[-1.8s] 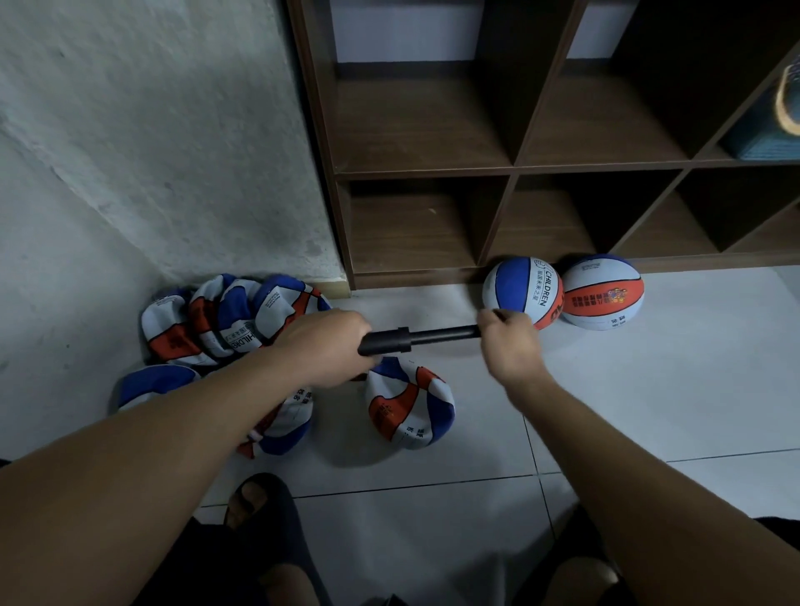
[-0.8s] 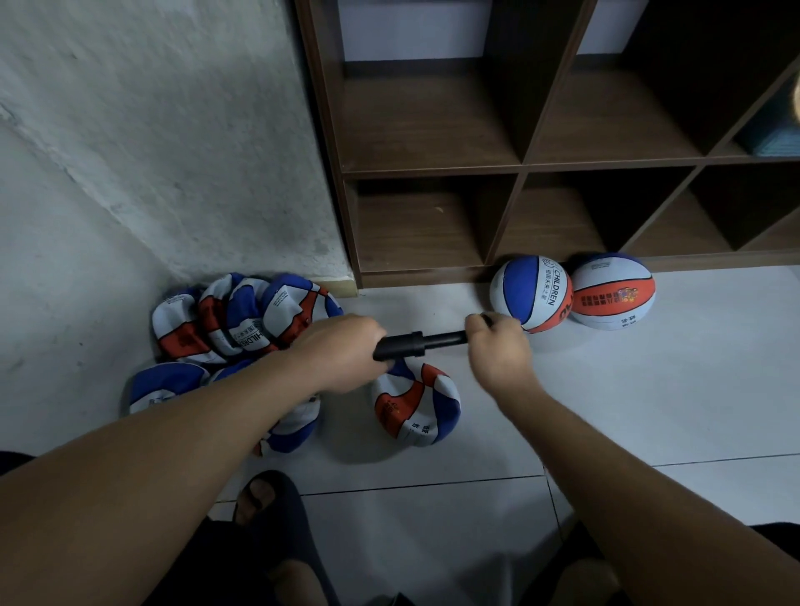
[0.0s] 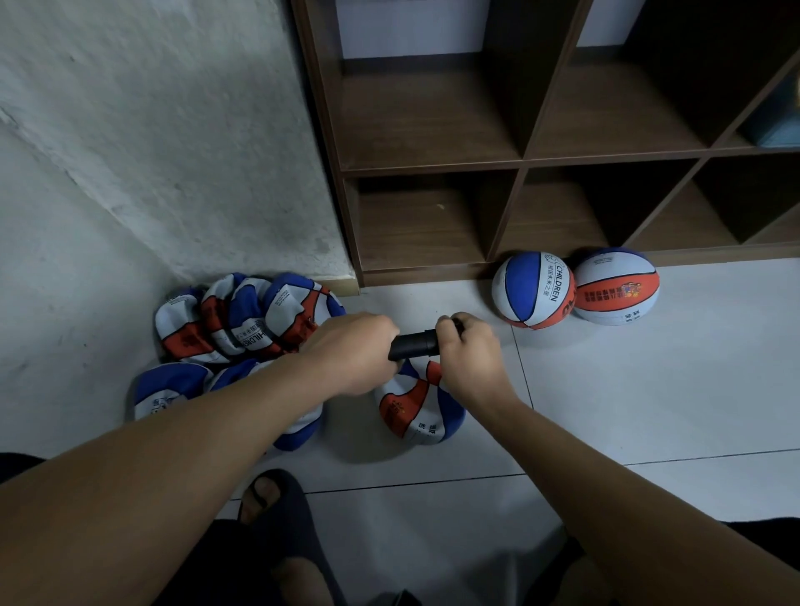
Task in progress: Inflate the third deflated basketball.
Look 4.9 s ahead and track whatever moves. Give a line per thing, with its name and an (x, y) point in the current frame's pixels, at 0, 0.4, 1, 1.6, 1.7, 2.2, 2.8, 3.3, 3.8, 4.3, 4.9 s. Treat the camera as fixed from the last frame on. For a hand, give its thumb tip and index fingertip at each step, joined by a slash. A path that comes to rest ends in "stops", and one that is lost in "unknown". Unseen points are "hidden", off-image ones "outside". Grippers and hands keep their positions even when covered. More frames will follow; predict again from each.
black hand pump: (401, 347) (383, 334) (403, 346) (396, 339) (400, 341) (400, 339) (408, 339) (392, 330) (404, 336) (399, 332) (406, 341)
left hand: (392, 355)/(385, 360) (365, 347)/(358, 352) (390, 357)/(384, 361) (383, 347)/(371, 356) (388, 350)/(376, 359) (389, 350)/(377, 355) (406, 349)/(389, 354) (391, 341)/(372, 346) (393, 345)/(386, 347) (386, 341)/(377, 347) (393, 351)/(387, 354)
right hand: (445, 318)/(441, 342) (501, 312)/(509, 322) (444, 320)/(441, 343) (485, 311)/(481, 332) (470, 315)/(463, 336) (468, 310)/(466, 335) (463, 313)/(459, 334) (498, 302)/(498, 326) (464, 309)/(460, 330) (471, 302)/(469, 327) (455, 318)/(450, 341)

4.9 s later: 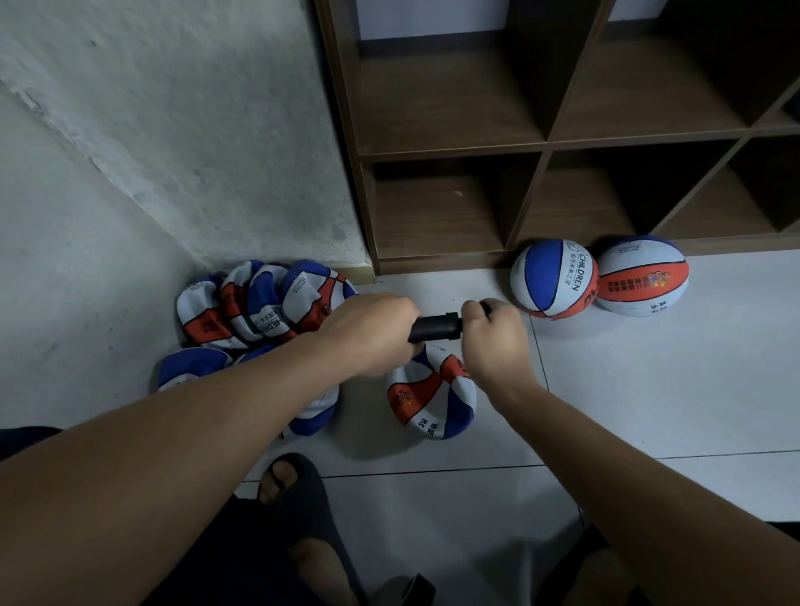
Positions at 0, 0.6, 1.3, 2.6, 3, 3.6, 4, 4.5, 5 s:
black hand pump: (424, 329) (402, 313) (422, 330) (407, 324) (410, 331) (417, 333) (408, 329) (420, 338) (406, 322)
left hand: (410, 339)/(403, 342) (387, 323)/(378, 331) (411, 340)/(402, 340) (397, 333)/(383, 340) (404, 338)/(387, 348) (410, 343)/(400, 348) (394, 336)/(382, 346) (407, 345)/(401, 350) (390, 331)/(379, 336)
right hand: (474, 306)/(468, 329) (533, 289)/(541, 301) (466, 306)/(466, 332) (495, 303)/(492, 325) (498, 308)/(493, 326) (463, 308)/(460, 330) (514, 310)/(509, 326) (466, 315)/(458, 335) (523, 308)/(525, 317)

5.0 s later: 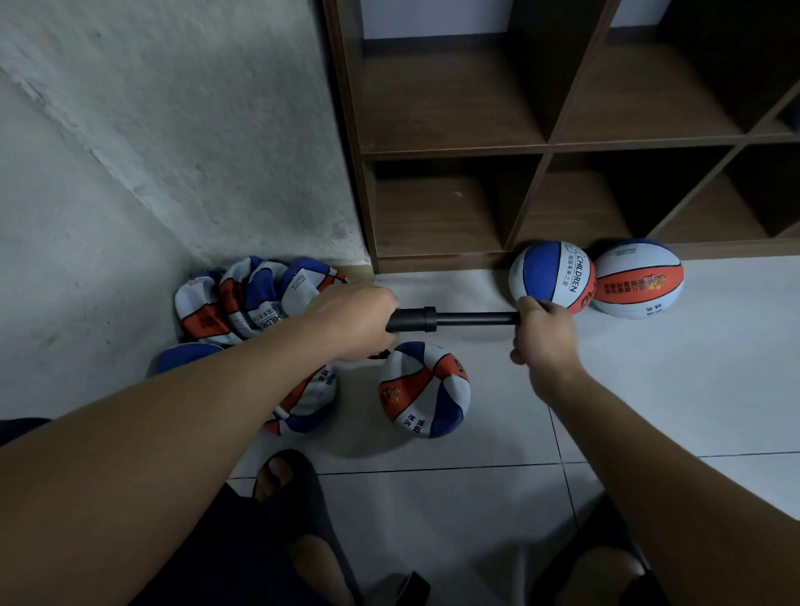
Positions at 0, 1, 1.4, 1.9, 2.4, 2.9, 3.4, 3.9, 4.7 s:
black hand pump: (406, 320) (401, 320) (417, 333) (422, 330) (414, 323) (421, 334) (396, 328) (419, 340) (414, 330)
left hand: (391, 328)/(380, 332) (386, 330)/(375, 336) (396, 337)/(391, 343) (407, 337)/(399, 343) (394, 333)/(386, 338) (405, 341)/(400, 345) (382, 336)/(369, 341) (405, 348)/(398, 354) (397, 334)/(387, 342)
right hand: (522, 308)/(524, 316) (523, 311)/(528, 320) (481, 319)/(472, 334) (468, 311)/(463, 332) (506, 308)/(502, 322) (463, 316)/(457, 334) (515, 319)/(512, 328) (463, 322)/(458, 338) (494, 313)/(488, 332)

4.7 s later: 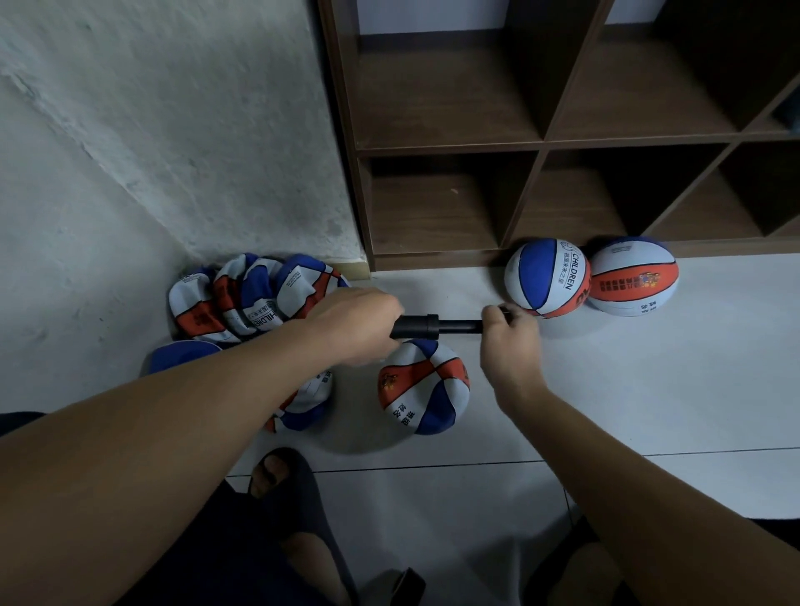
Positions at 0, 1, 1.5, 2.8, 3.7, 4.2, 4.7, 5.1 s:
left hand: (392, 331)/(382, 339) (397, 332)/(384, 336) (410, 341)/(401, 343) (401, 348)/(388, 355) (399, 348)/(393, 355) (389, 336)/(372, 344) (396, 342)/(394, 348) (401, 331)/(387, 337)
right hand: (489, 310)/(483, 329) (506, 301)/(502, 315) (466, 312)/(462, 332) (472, 306)/(468, 330) (459, 315)/(450, 336) (510, 312)/(511, 328) (459, 309)/(452, 333) (476, 299)/(472, 326)

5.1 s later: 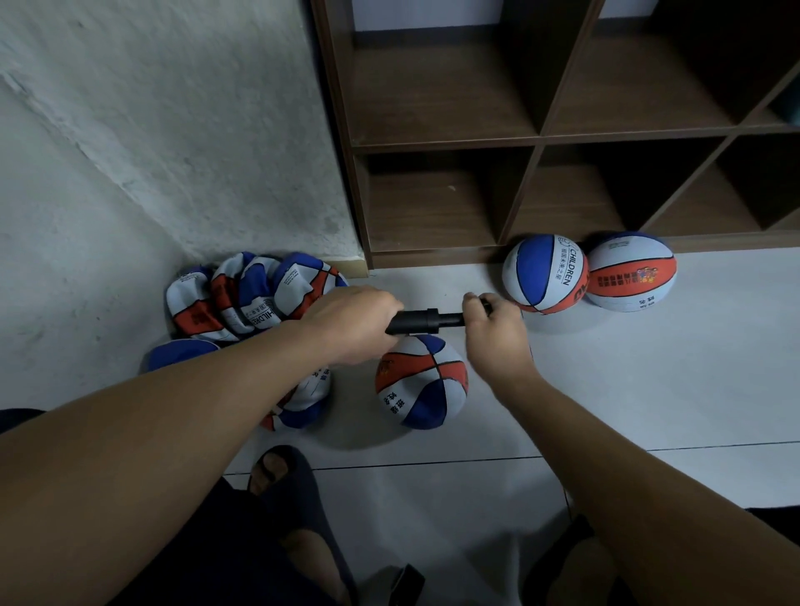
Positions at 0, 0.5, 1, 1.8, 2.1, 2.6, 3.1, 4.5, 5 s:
right hand: (472, 295)/(468, 322) (474, 297)/(470, 320) (457, 296)/(449, 319) (460, 302)/(453, 325) (456, 302)/(450, 326) (510, 296)/(510, 311) (456, 303)/(449, 325) (491, 295)/(492, 313) (482, 298)/(478, 317)

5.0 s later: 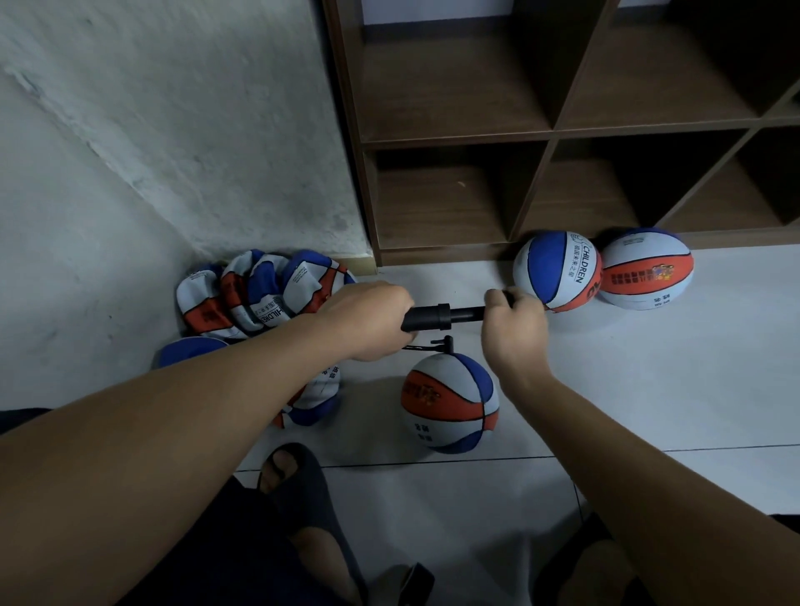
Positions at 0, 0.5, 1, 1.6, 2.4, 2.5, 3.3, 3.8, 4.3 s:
black hand pump: (419, 319) (422, 326) (411, 319) (421, 330) (415, 328) (419, 331) (410, 316) (418, 323) (378, 324)
left hand: (411, 327)/(394, 334) (414, 335)/(398, 342) (396, 329)/(384, 336) (405, 338)/(399, 342) (396, 336)/(389, 344) (401, 340)/(395, 346) (394, 328)/(382, 333) (406, 332)/(397, 336) (379, 343)/(361, 342)
right hand: (494, 297)/(490, 316) (466, 298)/(460, 322) (520, 299)/(517, 311) (464, 301)/(456, 328) (475, 309)/(475, 329) (464, 307)/(459, 329) (518, 293)/(519, 303) (457, 287)/(450, 316) (436, 398)/(471, 363)

